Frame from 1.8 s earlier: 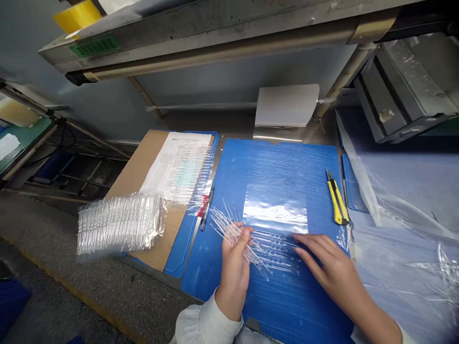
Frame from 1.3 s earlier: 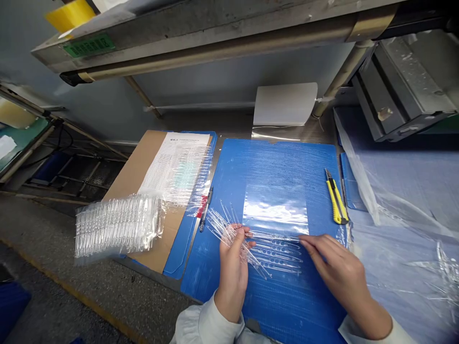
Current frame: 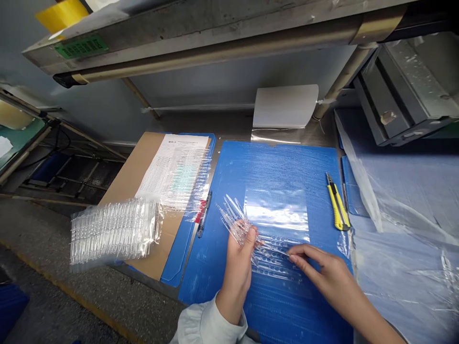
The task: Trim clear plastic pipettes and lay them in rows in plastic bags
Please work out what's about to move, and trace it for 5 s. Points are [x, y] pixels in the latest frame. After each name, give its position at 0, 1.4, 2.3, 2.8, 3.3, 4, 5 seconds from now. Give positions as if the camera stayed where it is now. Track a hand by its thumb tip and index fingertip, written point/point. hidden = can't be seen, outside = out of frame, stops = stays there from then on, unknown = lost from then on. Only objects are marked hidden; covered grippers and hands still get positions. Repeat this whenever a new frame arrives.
bunch of clear pipettes: [241, 230] [272, 251] [285, 270] [283, 267] [253, 248] [229, 235] [223, 229]
left hand: [253, 229]/[247, 222] [263, 264]/[272, 261] [263, 282]/[276, 274] [265, 281]/[277, 273] [271, 254]/[268, 256] [241, 233]/[239, 241] [241, 226]/[240, 230]
right hand: [293, 255]/[289, 260] [300, 235]/[298, 234] [299, 243]/[298, 244] [298, 245]/[295, 245] [294, 243]/[290, 242] [298, 238]/[293, 236] [303, 235]/[296, 234]

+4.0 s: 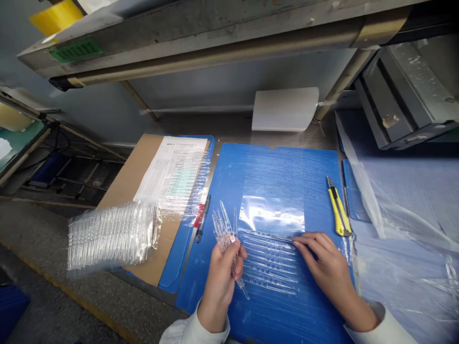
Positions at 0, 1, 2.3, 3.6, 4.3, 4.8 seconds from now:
bunch of clear pipettes: [227, 242] [221, 235] [228, 239] [223, 230] [229, 230] [238, 233]
left hand: [239, 239]/[238, 248] [240, 232]/[239, 236] [240, 235]/[241, 231] [239, 228]/[238, 233] [245, 227]/[243, 226] [253, 233]/[254, 234]
right hand: [298, 244]/[293, 242] [303, 242]/[296, 240] [296, 232]/[292, 232] [295, 228]/[291, 228] [298, 232]/[290, 231] [292, 223]/[288, 217]

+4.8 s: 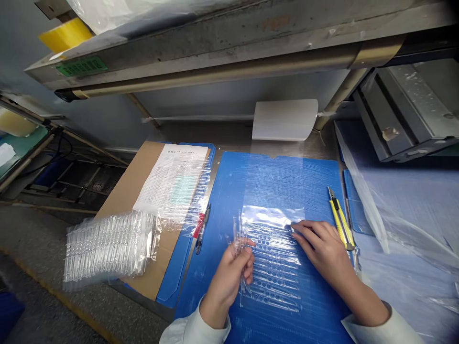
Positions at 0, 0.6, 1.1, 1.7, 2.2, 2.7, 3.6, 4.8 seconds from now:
bunch of clear pipettes: [238, 246] [250, 251] [233, 225] [263, 234] [235, 218] [239, 218] [244, 219] [236, 223]
left hand: [254, 247]/[255, 247] [264, 253]/[264, 258] [244, 223]/[245, 219] [277, 241]/[275, 249] [248, 216]/[248, 222] [252, 220]/[251, 227] [254, 218]/[258, 223] [242, 223]/[247, 230]
right hand: [294, 236]/[290, 230] [303, 252]/[297, 255] [299, 229]/[294, 227] [282, 244]/[280, 247] [299, 230]/[294, 231] [298, 224]/[294, 222] [295, 218]/[290, 212] [293, 306]/[277, 290]

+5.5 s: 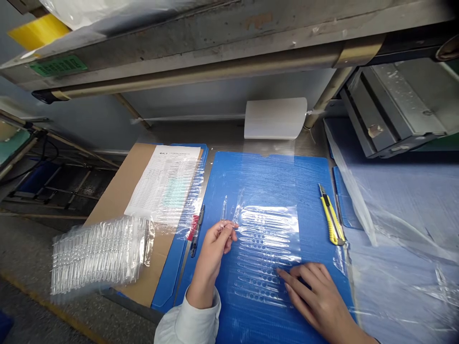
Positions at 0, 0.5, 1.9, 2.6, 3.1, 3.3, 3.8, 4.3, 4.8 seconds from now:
bunch of clear pipettes: [228, 221] [225, 222] [232, 223] [229, 225] [242, 232] [244, 229] [238, 221] [233, 218] [219, 207]
left hand: [232, 223]/[238, 227] [236, 226]/[237, 229] [239, 230]/[239, 223] [238, 230]/[237, 226] [249, 237]/[252, 234] [251, 235]/[255, 233] [248, 222]/[249, 228] [242, 219]/[241, 224] [229, 206]/[229, 212]
right hand: [290, 282]/[276, 272] [289, 268]/[276, 258] [285, 240]/[275, 233] [285, 226]/[278, 220] [289, 225]/[279, 218] [292, 226]/[280, 223] [297, 219]/[291, 222] [288, 225]/[283, 228] [290, 210]/[288, 211]

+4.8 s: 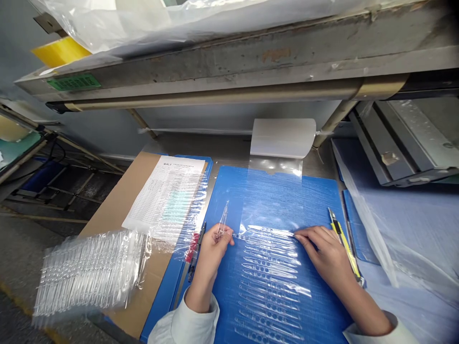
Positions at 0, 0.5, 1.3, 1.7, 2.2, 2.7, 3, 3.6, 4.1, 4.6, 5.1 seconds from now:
bunch of clear pipettes: [222, 227] [233, 225] [262, 241] [253, 229] [233, 215] [263, 228] hidden hidden hidden hidden hidden
yellow utility knife: [343, 242] [343, 242] [343, 242] [343, 242] [343, 242] [343, 242] [343, 242] [343, 242] [344, 247] [280, 214] [278, 211]
left hand: [233, 229]/[232, 234] [243, 224]/[244, 230] [270, 242]/[273, 254] [258, 230]/[260, 241] [239, 217]/[243, 227] [262, 233]/[264, 246] [257, 228]/[263, 238] [246, 224]/[251, 224] [264, 239]/[272, 222] [250, 242]/[260, 225] [246, 242]/[259, 226]
right hand: [298, 236]/[296, 236] [296, 245]/[290, 244] [293, 236]/[286, 232] [292, 241]/[286, 242] [296, 226]/[292, 228] [291, 237]/[282, 231] [294, 235]/[288, 235] [294, 220]/[290, 221] [331, 227]/[341, 232] [279, 218]/[280, 218] [275, 212]/[277, 212]

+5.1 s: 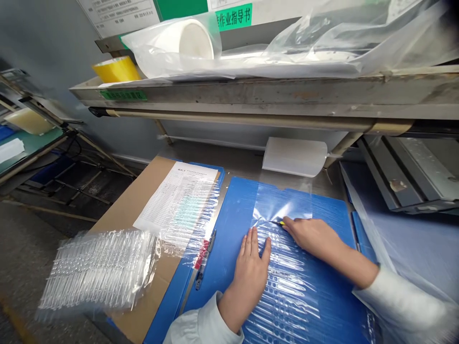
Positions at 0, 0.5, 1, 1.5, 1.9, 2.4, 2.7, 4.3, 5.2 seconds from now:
clear plastic film sheet: [281, 287] [281, 287] [259, 318] [201, 251] [189, 224] [189, 217] stops
yellow utility knife: [288, 226] [329, 250] stops
clear plastic film sheet: hidden [286, 183] [286, 183] [286, 183] [286, 183] [283, 178] [286, 201] [285, 295] [285, 295]
left hand: [255, 254]/[269, 239] [239, 266]/[253, 246] [226, 304]/[217, 271] [179, 276]/[182, 272] [160, 244]/[162, 232] [266, 172]/[261, 169] [266, 185]/[265, 188] outside unknown
right hand: [285, 226]/[287, 226] [293, 239]/[294, 237] [264, 252]/[271, 255] [210, 181]/[223, 181] [195, 179]/[199, 179] [302, 178]/[308, 177] [307, 192]/[308, 197] outside outside

